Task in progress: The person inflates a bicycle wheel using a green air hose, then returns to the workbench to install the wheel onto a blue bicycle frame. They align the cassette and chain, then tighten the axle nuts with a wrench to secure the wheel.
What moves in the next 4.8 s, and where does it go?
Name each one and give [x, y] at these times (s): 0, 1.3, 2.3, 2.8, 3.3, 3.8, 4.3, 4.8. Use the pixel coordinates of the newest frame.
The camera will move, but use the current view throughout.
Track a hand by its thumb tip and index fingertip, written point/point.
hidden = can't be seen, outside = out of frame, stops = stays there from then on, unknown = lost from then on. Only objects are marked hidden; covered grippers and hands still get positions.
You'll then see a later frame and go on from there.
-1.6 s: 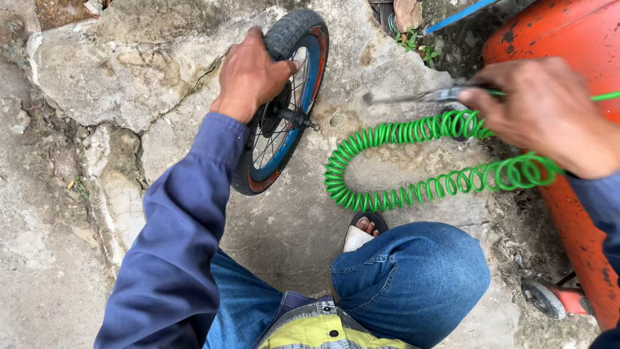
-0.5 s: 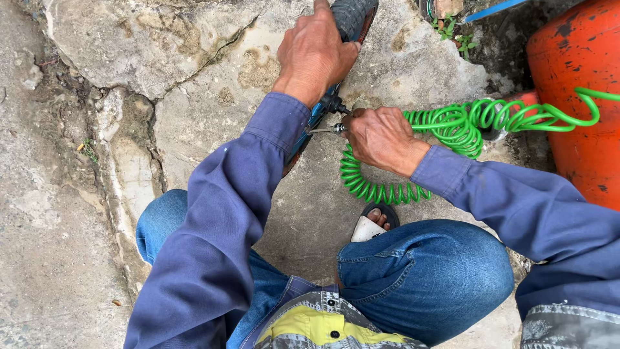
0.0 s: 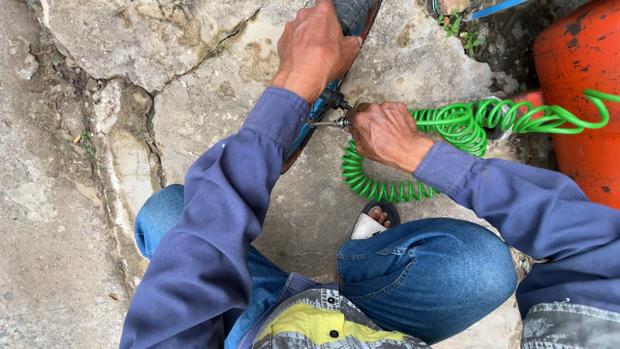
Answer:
small bicycle wheel with blue rim: [322, 89] [316, 92] [314, 92] [315, 91] [313, 90] [310, 79] [309, 78] [319, 80]
green coiled air hose with metal nozzle: [446, 134] [445, 128] [439, 124] [440, 123] [457, 126] [434, 135] [433, 132] [442, 142]
left hand: [353, 40]/[327, 8] [337, 44]/[326, 27] [327, 45]/[317, 26] [324, 48]/[313, 16] [347, 35]/[315, 19] [313, 15]/[316, 29] [311, 16]/[310, 29] [331, 10]/[326, 35]
right hand: [356, 132]/[362, 127] [351, 133]/[357, 126] [344, 130]/[351, 123] [346, 130]/[353, 125] [383, 149]/[376, 139] [472, 48]/[476, 57] [436, 68]/[442, 47] [440, 77]/[450, 53]

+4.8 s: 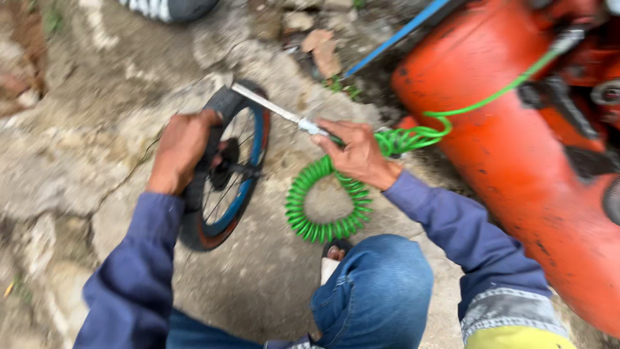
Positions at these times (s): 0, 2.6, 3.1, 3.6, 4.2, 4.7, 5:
small bicycle wheel with blue rim: [227, 165] outside outside outside outside outside outside
green coiled air hose with metal nozzle: [349, 179] hidden outside stops
left hand: [216, 114]/[223, 130] outside outside outside outside outside outside

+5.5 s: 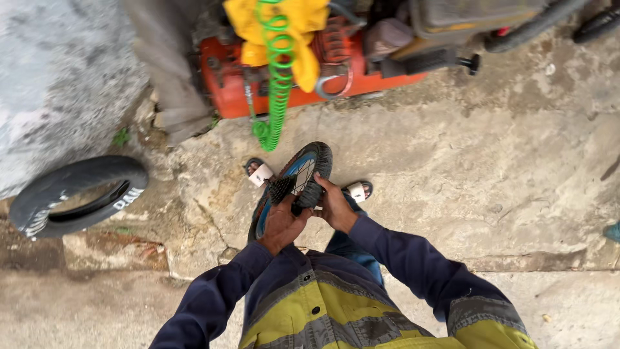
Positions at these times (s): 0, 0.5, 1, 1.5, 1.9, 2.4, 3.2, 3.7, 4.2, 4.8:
small bicycle wheel with blue rim: [291, 192] [457, 187] [582, 211] outside outside outside outside outside outside outside
small metal valve tool: [351, 180] [451, 173] [553, 166] outside outside outside outside outside outside outside
left hand: [313, 210]/[302, 195] [445, 220]/[437, 200] [567, 175]/[554, 159] outside outside outside outside outside outside outside
right hand: [317, 171]/[306, 182] [460, 191]/[450, 190] [588, 200]/[577, 210] outside outside outside outside outside outside outside

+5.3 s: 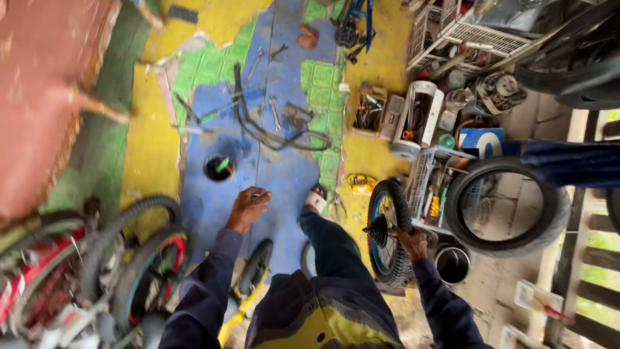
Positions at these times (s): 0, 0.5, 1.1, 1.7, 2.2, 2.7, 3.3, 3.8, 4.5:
small bicycle wheel with blue rim: [389, 233] [383, 146] [354, 84] [343, 81] [341, 86] [344, 84] [345, 87] [355, 94] [353, 92]
small metal valve tool: [261, 196] [262, 109] [281, 36] hidden hidden hidden hidden hidden hidden
left hand: [273, 190]/[270, 190] [275, 104]/[269, 106] [293, 34]/[290, 40] [305, 68]/[302, 67] [311, 96]/[310, 94] [313, 117]/[311, 114] [311, 123]/[313, 121] [328, 112]/[328, 109] [337, 110]/[339, 106]
right hand: [389, 225]/[392, 226] [381, 145]/[389, 149] [350, 81]/[360, 91] [339, 80]/[346, 89] [338, 92]/[345, 99] [346, 84]/[349, 88] [347, 88]/[351, 94] [368, 92]/[367, 91] [365, 90]/[365, 90]

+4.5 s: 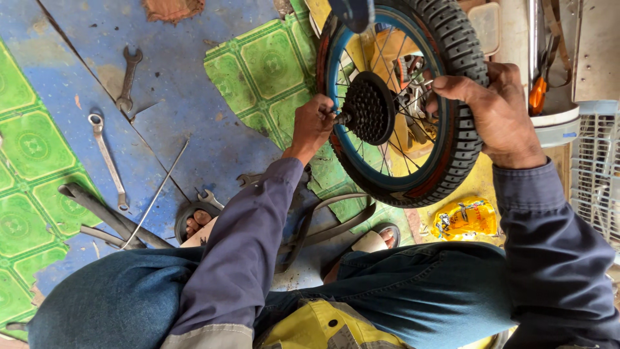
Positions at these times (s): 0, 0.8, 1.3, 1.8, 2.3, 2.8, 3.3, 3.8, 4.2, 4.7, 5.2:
small bicycle wheel with blue rim: [399, 102] [386, 99] [388, 103] stops
right hand: [445, 86]/[436, 77] [397, 103]/[402, 100] [391, 104]/[413, 113] [391, 104]/[411, 111] [388, 105]/[409, 108] [388, 107]/[405, 109] [389, 105]/[408, 108] [387, 106]/[406, 108] [385, 107]/[405, 111] [387, 107]/[413, 114] [387, 106]/[415, 116]

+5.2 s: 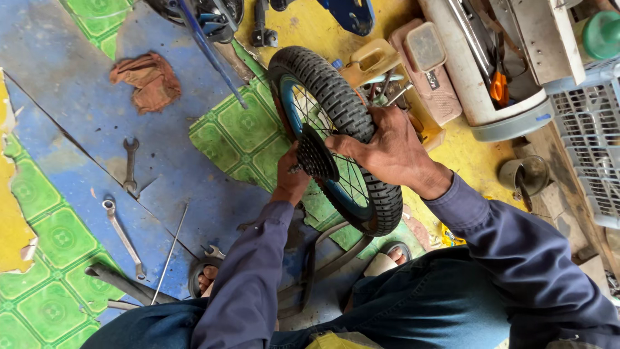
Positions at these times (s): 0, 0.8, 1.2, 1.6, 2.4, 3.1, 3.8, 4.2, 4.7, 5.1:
small bicycle wheel with blue rim: [334, 142] [334, 140] [335, 140] [336, 138] [337, 149] [335, 154] [342, 154] [342, 154] [340, 152] [339, 157]
left hand: [315, 152]/[314, 142] [310, 152]/[313, 143] [313, 155]/[315, 147] [313, 156]/[311, 148] [311, 158]/[305, 151] [309, 157]/[304, 144] [312, 158]/[308, 152] [310, 157]/[306, 144] stops
right hand: [333, 144]/[363, 145] [333, 145]/[361, 145] [334, 147]/[363, 144] [335, 145]/[364, 145] [324, 165]/[339, 150] [320, 173]/[336, 157] [332, 166]/[342, 142] [328, 170]/[340, 147] [330, 168]/[340, 145] [330, 171]/[339, 136]

